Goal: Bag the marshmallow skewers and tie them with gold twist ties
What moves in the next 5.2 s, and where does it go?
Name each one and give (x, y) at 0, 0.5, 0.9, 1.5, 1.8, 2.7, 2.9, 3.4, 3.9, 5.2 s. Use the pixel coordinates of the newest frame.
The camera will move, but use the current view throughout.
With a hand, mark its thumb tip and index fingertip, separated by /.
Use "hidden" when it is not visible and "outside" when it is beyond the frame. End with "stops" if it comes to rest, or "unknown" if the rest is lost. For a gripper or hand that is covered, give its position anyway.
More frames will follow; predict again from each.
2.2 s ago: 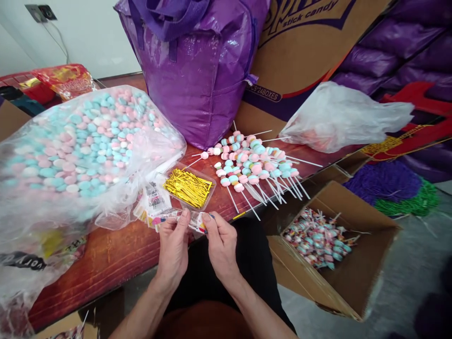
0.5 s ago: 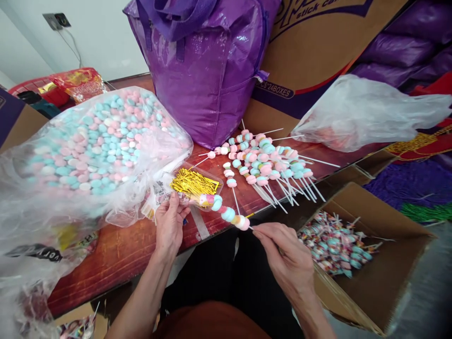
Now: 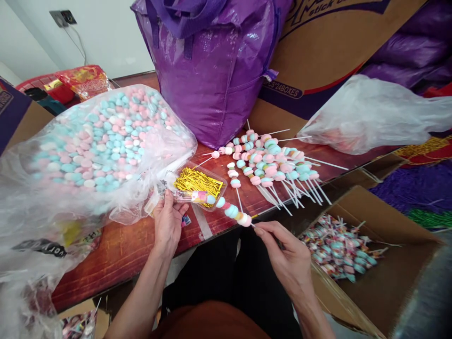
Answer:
clear printed candy bag: (185, 195) (173, 188) (169, 194) (169, 194) (169, 194) (169, 194) (169, 194) (169, 194) (189, 209) (196, 210)
pastel marshmallow skewer: (232, 212) (238, 215) (237, 214) (226, 207) (226, 207) (222, 207) (220, 208) (218, 207) (228, 195) (219, 189)
blue marshmallow piece: (210, 200) (210, 200) (212, 201) (212, 193) (214, 194) (208, 194) (209, 195) (213, 196) (222, 181) (212, 171)
left hand: (172, 188)/(174, 190) (196, 190)/(191, 191) (212, 205)/(213, 205) (213, 190)/(211, 191) (214, 192)/(214, 190) (210, 193)/(209, 190) (211, 195)/(212, 189) (213, 201)/(217, 192) (191, 181)/(193, 175) (187, 200)/(185, 202)
right hand: (259, 229)/(253, 231) (262, 231)/(257, 234) (260, 232)/(255, 236) (248, 225)/(243, 228) (247, 225)/(242, 228) (246, 228)/(241, 231) (243, 229)/(238, 231) (238, 227)/(233, 234) (239, 218)/(237, 227) (217, 210)/(221, 228)

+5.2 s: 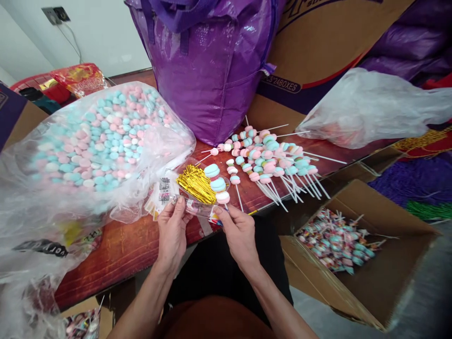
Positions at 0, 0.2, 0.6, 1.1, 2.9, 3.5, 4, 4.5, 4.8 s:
clear printed candy bag: (196, 207) (190, 196) (185, 193) (182, 196) (180, 198) (181, 196) (180, 202) (180, 199) (178, 198)
pastel marshmallow skewer: (218, 186) (234, 190) (223, 211) (211, 216) (231, 194) (212, 216) (205, 222) (204, 219) (199, 218)
blue marshmallow piece: (211, 169) (229, 172) (211, 197) (202, 205) (228, 174) (202, 204) hidden hidden hidden
left hand: (187, 198)/(185, 199) (175, 187)/(175, 192) (169, 185)/(171, 191) (162, 186)/(169, 189) (163, 189)/(169, 197) (161, 185)/(165, 191) (159, 185)/(165, 188) (163, 183)/(170, 187) (161, 187)/(176, 189)
right hand: (217, 207)/(222, 225) (236, 213)/(230, 227) (241, 232)/(236, 245) (231, 235)/(229, 243) (220, 218)/(213, 228) (228, 238)/(223, 245) (221, 237)/(220, 251) (217, 236)/(216, 248) (215, 235)/(211, 241)

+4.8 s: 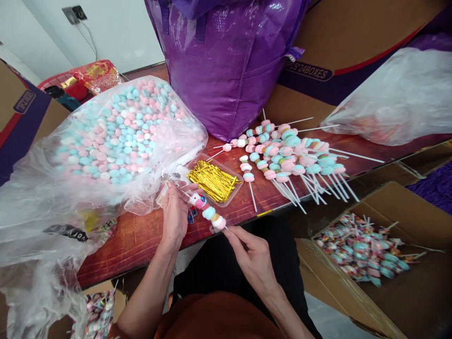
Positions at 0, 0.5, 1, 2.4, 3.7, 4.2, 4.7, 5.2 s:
clear printed candy bag: (189, 193) (190, 194) (190, 190) (190, 192) (198, 194) (199, 192) (191, 191) (169, 185)
pastel marshmallow skewer: (210, 214) (206, 216) (211, 211) (207, 211) (203, 203) (203, 200) (196, 197) (171, 192)
left hand: (172, 181)/(187, 184) (192, 187)/(193, 192) (195, 188)/(196, 190) (187, 178)/(193, 183) (205, 191)/(207, 196) (211, 195)/(216, 200) (206, 202)/(216, 206) (179, 199)/(186, 198)
right hand: (226, 232)/(222, 238) (224, 236)/(218, 235) (225, 229)/(224, 243) (218, 231)/(215, 247) (211, 224)/(212, 239) (211, 219)/(215, 238) (205, 217)/(204, 230) (211, 197)/(209, 207)

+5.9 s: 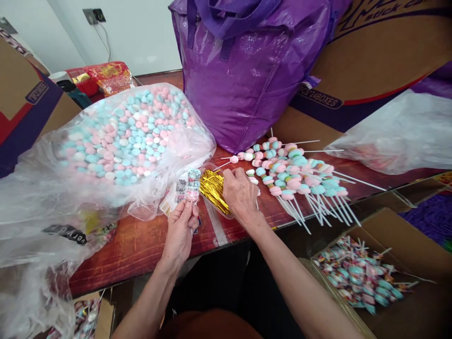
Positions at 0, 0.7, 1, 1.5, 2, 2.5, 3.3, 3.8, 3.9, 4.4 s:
clear printed candy bag: (192, 188) (217, 190) (232, 200) (235, 203) (219, 194) (219, 195) (307, 234) hidden hidden hidden
pastel marshmallow skewer: (191, 193) (216, 194) (231, 202) (233, 205) (219, 197) (218, 198) (305, 236) hidden hidden hidden
gold twist tie: hidden (217, 212) (221, 222) (222, 223) (221, 223) (216, 219) (285, 254) hidden hidden hidden
clear printed candy bag: hidden hidden hidden hidden hidden hidden (184, 193) (180, 197) (200, 212) (209, 226)
left hand: (197, 202)/(192, 207) (215, 206)/(206, 211) (223, 221)/(218, 224) (224, 218)/(222, 217) (222, 215)/(213, 214) (206, 205)/(219, 213) (196, 215)/(199, 213) (182, 203)/(181, 208) (206, 212)/(202, 219) (217, 220)/(213, 222)
right hand: (229, 178)/(225, 179) (220, 213)/(219, 220) (224, 219)/(222, 220) (223, 219)/(225, 224) (229, 225)/(215, 219) (225, 220)/(218, 224) (287, 265)/(284, 266) (298, 245)/(295, 237) (226, 236)/(224, 226) (228, 222)/(225, 229)

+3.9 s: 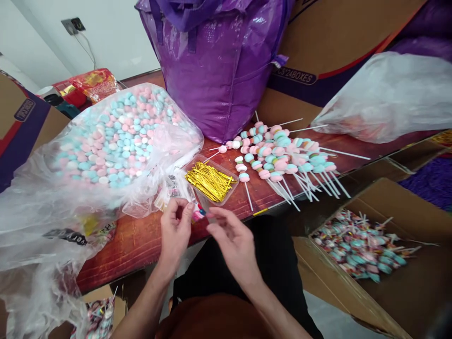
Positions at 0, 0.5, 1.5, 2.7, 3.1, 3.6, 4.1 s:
clear printed candy bag: (185, 202) (194, 213) (202, 204) (196, 198) (197, 204) (197, 199) (203, 198)
pastel marshmallow skewer: hidden (262, 171) (262, 171) (225, 171) (218, 176) (222, 171) (231, 166)
left hand: (192, 202)/(190, 209) (202, 207)/(200, 211) (198, 194)/(194, 200) (188, 196)/(188, 195) (177, 196)/(182, 198) (176, 195)/(182, 194) (189, 192)/(189, 196)
right hand: (212, 221)/(211, 213) (212, 208)/(212, 215) (263, 187)/(260, 198) (220, 203)/(224, 216) (219, 203)/(232, 223) (222, 199)/(236, 220) (240, 192)/(233, 214)

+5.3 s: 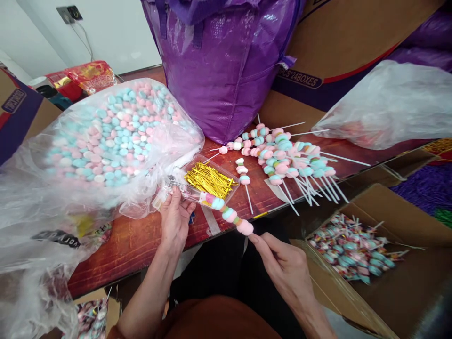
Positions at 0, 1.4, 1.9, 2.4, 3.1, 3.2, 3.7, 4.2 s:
pastel marshmallow skewer: (230, 216) (208, 211) (203, 204) (203, 203) (197, 207) (197, 206) (194, 204) (195, 201)
left hand: (180, 184)/(181, 189) (190, 189)/(192, 190) (201, 193)/(200, 195) (207, 202)/(211, 203) (192, 193)/(194, 194) (195, 196)/(197, 196) (189, 191)/(190, 192) (199, 195)/(200, 196)
right hand: (252, 237)/(270, 264) (230, 229)/(224, 233) (223, 225)/(220, 236) (220, 224)/(214, 228) (212, 225)/(212, 241) (211, 223)/(209, 238) (207, 220)/(207, 235) (205, 216)/(206, 230)

